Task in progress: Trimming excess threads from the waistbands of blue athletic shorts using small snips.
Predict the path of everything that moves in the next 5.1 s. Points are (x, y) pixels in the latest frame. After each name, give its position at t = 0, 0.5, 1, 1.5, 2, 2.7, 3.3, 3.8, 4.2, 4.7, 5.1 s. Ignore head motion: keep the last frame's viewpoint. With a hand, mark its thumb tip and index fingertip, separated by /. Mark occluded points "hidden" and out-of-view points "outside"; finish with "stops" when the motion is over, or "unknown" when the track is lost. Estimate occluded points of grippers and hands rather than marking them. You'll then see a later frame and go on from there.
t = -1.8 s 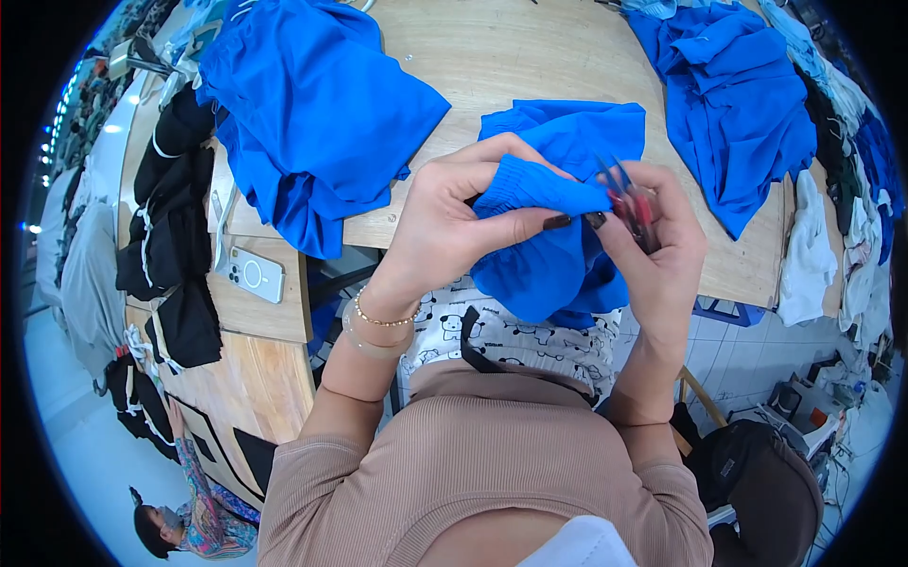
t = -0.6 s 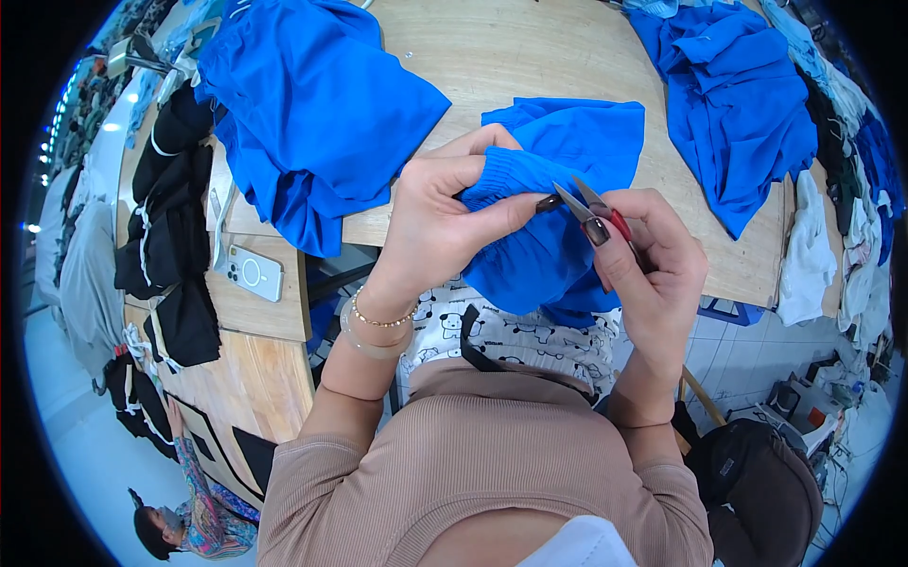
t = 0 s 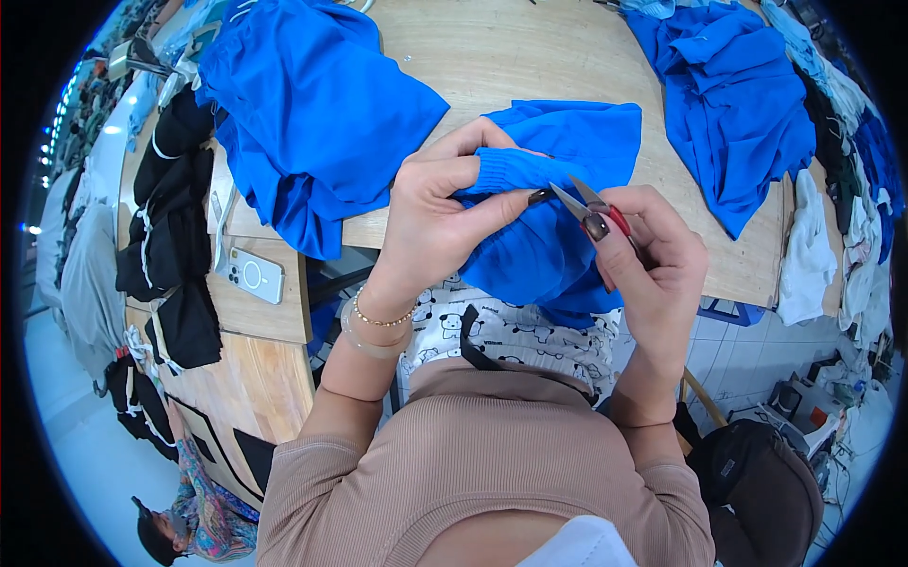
red-handled thread snips: (603, 214) (603, 210) (597, 213) (612, 210) (602, 220) (645, 240) (641, 185) (633, 193) (617, 223) stops
left hand: (531, 197)/(539, 180) (533, 198)/(541, 179) (532, 200)/(542, 183) (540, 209)/(521, 212) (537, 209)/(546, 187) (537, 207)/(550, 188) (547, 211)/(547, 194) (553, 234)/(561, 209) (548, 215)/(558, 188) (538, 215)/(553, 191) (534, 206)/(550, 184)
right hand: (592, 222)/(593, 211) (591, 220)/(591, 210) (582, 226)/(585, 206) (606, 223)/(606, 205) (592, 231)/(591, 218) (620, 249)/(638, 201) (580, 207)/(593, 184) (600, 202)/(613, 179) (612, 226)/(613, 222) (598, 225)/(601, 217) (602, 223)/(608, 219)

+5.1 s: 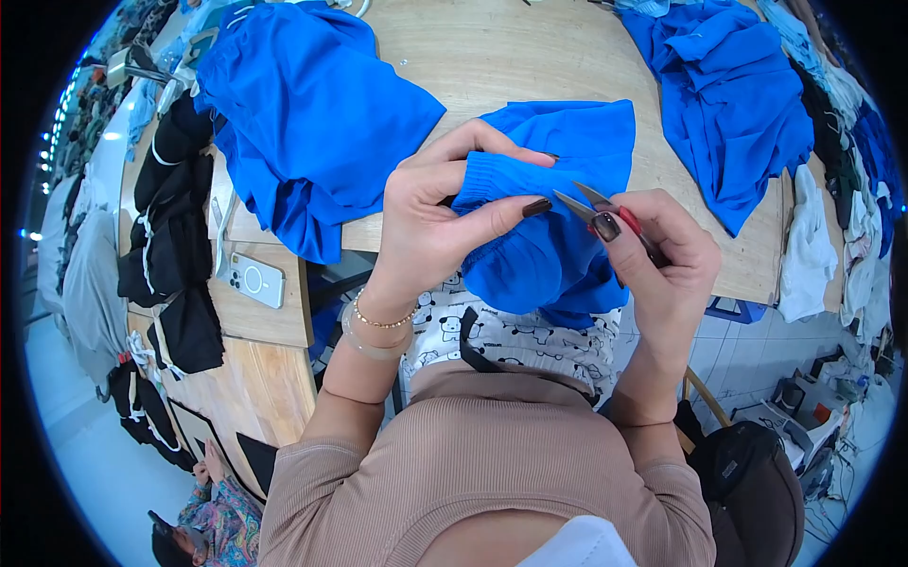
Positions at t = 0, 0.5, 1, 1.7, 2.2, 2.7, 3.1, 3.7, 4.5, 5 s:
red-handled thread snips: (610, 218) (603, 217) (595, 214) (605, 212) (605, 215) (657, 212) (626, 207) (640, 195) (624, 205) (595, 251)
left hand: (528, 209)/(543, 186) (537, 213)/(541, 188) (532, 214)/(543, 194) (533, 205)/(540, 187) (535, 210)/(541, 191) (542, 219)/(551, 198) (535, 205)/(546, 183) (537, 228)/(545, 208) (540, 232)/(546, 214) (533, 209)/(541, 183)
right hand: (597, 224)/(603, 220) (593, 224)/(598, 216) (581, 223)/(586, 213) (597, 219)/(596, 215) (596, 220)/(594, 217) (670, 213)/(644, 193) (614, 213)/(622, 187) (607, 216)/(620, 177) (601, 207)/(604, 177) (590, 251)/(591, 242)

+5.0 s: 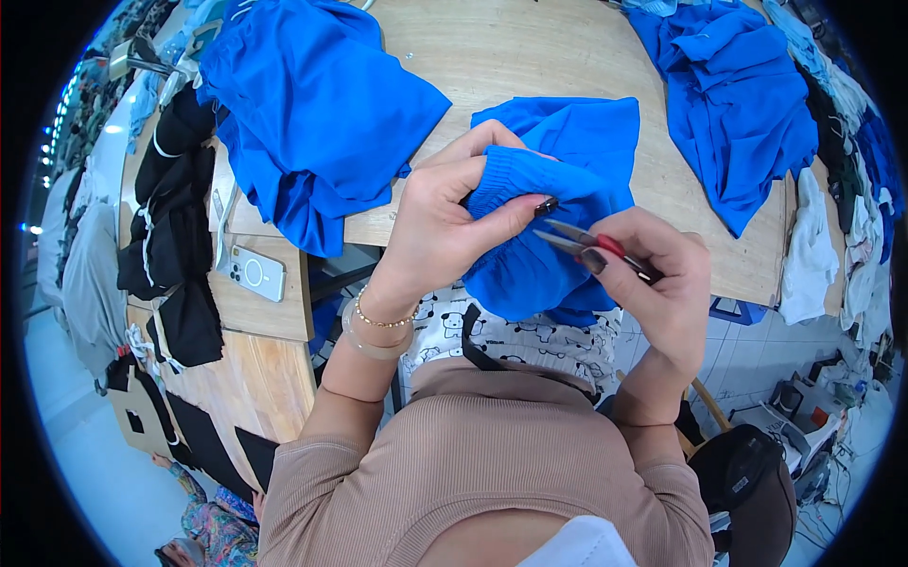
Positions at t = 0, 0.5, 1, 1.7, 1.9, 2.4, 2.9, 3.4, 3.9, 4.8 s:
red-handled thread snips: (602, 248) (608, 217) (606, 217) (616, 219) (614, 218) (635, 209) (615, 218) (608, 220) (620, 213) (662, 220)
right hand: (597, 248)/(598, 239) (603, 224)/(603, 220) (598, 227)/(599, 216) (608, 224)/(605, 221) (605, 223)/(605, 220) (633, 224)/(625, 210) (605, 225)/(605, 223) (600, 231)/(602, 210) (624, 223)/(618, 201) (675, 208)/(653, 188)

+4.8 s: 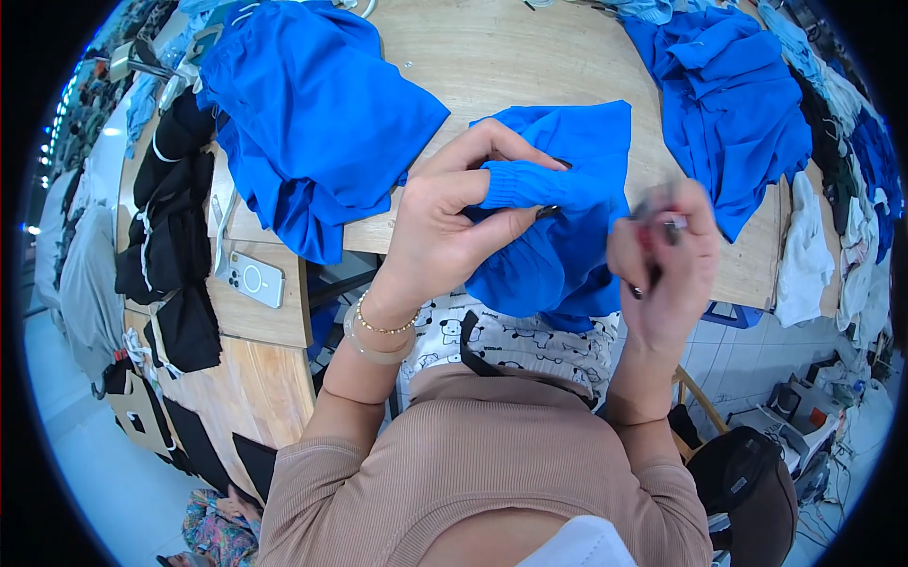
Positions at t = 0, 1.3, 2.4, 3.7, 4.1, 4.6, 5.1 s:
red-handled thread snips: (655, 227) hidden (629, 234) (599, 217) (595, 215) (659, 258) (615, 212)
left hand: (532, 215)/(557, 193) (543, 209)/(553, 185) (542, 223)/(541, 202) (533, 208)/(528, 190) (535, 211)/(536, 194) (547, 209)/(547, 192) (533, 200)/(532, 184)

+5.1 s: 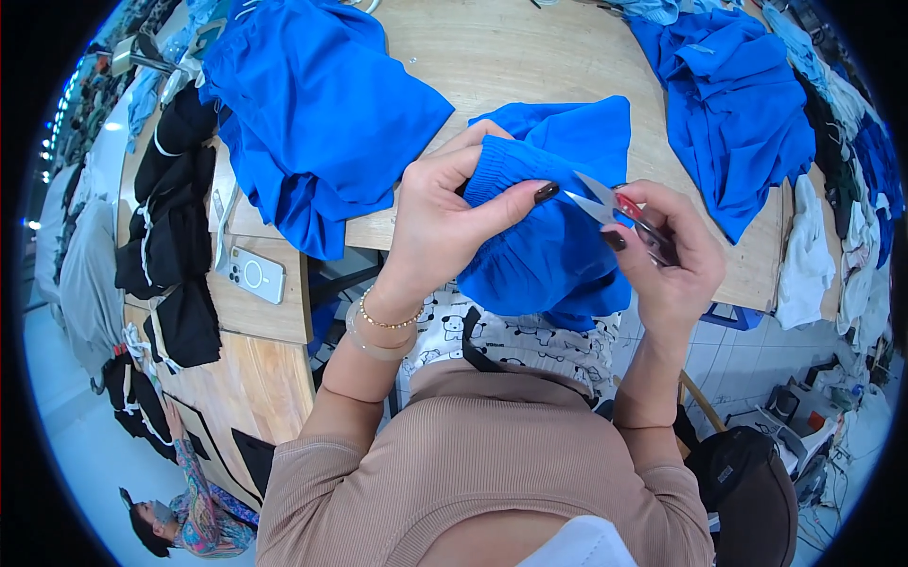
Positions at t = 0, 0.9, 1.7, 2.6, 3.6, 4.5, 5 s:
right hand: (606, 225)/(626, 194) (606, 222)/(614, 202) (605, 219)/(610, 204) (602, 218)/(608, 204) (603, 215)/(609, 203) (615, 218)/(619, 204) (608, 214)/(612, 200)

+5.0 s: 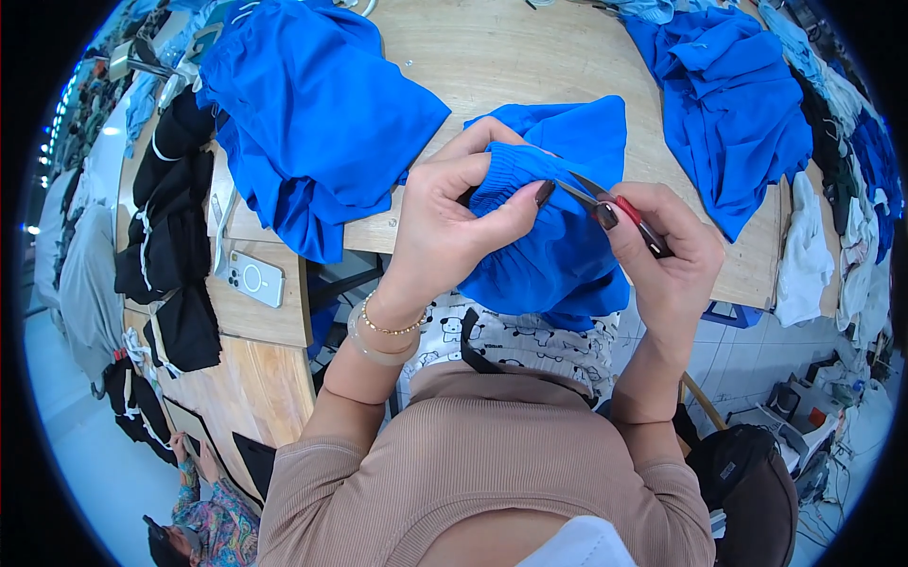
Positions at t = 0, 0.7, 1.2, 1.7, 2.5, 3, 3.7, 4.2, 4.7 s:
red-handled thread snips: (614, 210) (627, 216) (619, 217) (606, 210) (633, 197) (626, 216) (612, 222) (605, 217) (599, 209)
left hand: (538, 197)/(545, 187) (548, 213)/(552, 189) (544, 211)/(549, 190) (543, 213)/(547, 191) (546, 225)/(549, 206) (546, 217)/(549, 192) (542, 206)/(552, 183) (546, 210)/(551, 185) (544, 214)/(553, 193)
right hand: (604, 215)/(608, 201) (617, 219)/(620, 204) (607, 223)/(612, 208) (603, 216)/(601, 199) (588, 208)/(596, 182) (612, 222)/(618, 214) (603, 230)/(608, 219) (592, 227)/(601, 215) (585, 218)/(592, 208)

